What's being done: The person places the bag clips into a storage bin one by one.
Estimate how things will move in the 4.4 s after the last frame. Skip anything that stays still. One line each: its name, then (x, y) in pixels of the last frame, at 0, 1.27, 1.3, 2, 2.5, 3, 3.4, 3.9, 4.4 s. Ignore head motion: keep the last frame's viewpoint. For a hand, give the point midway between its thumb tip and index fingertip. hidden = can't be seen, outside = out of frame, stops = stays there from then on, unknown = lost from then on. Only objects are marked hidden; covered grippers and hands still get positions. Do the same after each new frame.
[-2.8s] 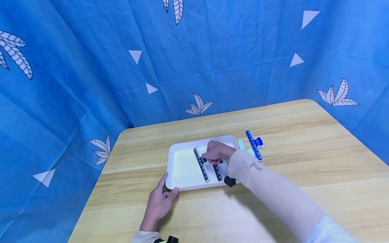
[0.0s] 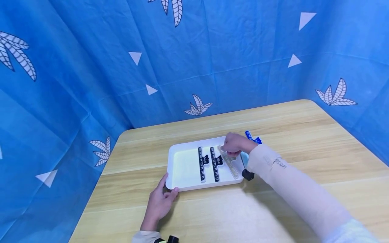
right hand: (221, 152) (243, 142) (244, 142) (254, 141) (258, 143) (258, 144) (258, 144) (258, 142) (257, 141)

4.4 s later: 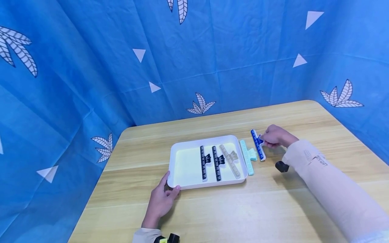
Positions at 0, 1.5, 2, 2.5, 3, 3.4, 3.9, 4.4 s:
blue bag clip: (258, 144) (255, 140) (253, 139) (251, 139) (248, 138) (246, 139) (244, 140) (241, 141)
right hand: (261, 141) (256, 137) (255, 136) (253, 136) (250, 134) (248, 135) (246, 136) (242, 137)

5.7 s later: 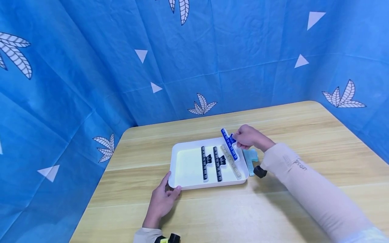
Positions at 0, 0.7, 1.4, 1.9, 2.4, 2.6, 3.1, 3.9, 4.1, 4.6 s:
blue bag clip: (230, 144) (224, 147) (218, 149) (212, 153) (208, 155) (207, 154) (204, 157) (202, 159) (201, 160) (199, 161)
right hand: (233, 141) (227, 143) (221, 147) (215, 150) (211, 152) (210, 152) (207, 154) (204, 156) (203, 157) (201, 158)

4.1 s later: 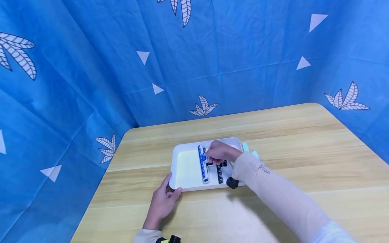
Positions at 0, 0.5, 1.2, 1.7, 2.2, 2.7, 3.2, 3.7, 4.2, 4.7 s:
blue bag clip: (202, 161) (200, 162) (199, 164) (198, 164) (195, 165) (194, 165) (192, 166) stops
right hand: (204, 158) (202, 159) (202, 161) (201, 162) (200, 164) (198, 164) stops

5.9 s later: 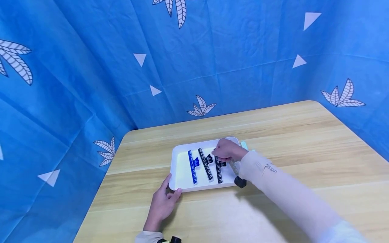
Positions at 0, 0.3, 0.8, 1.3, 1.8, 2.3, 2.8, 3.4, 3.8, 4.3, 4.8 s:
mint green bag clip: (244, 145) (244, 145) (244, 145) (246, 160) (248, 158) (251, 155) (248, 152) (246, 144) (243, 142) (235, 142) (227, 141)
right hand: (213, 156) (224, 152) (244, 151) (253, 153) (254, 155) (255, 150) (252, 148) (251, 143) (248, 141) (242, 141) (234, 142)

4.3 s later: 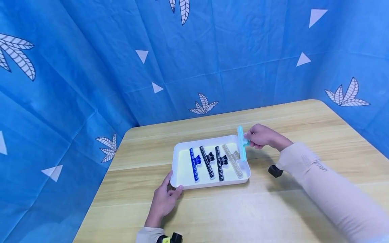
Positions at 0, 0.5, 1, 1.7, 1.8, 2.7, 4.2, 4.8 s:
mint green bag clip: (243, 143) (235, 144) (229, 146) (220, 149) (219, 149) (209, 153) (200, 158) (195, 163)
right hand: (245, 140) (237, 141) (232, 142) (222, 145) (221, 146) (209, 150) (199, 154) (194, 158)

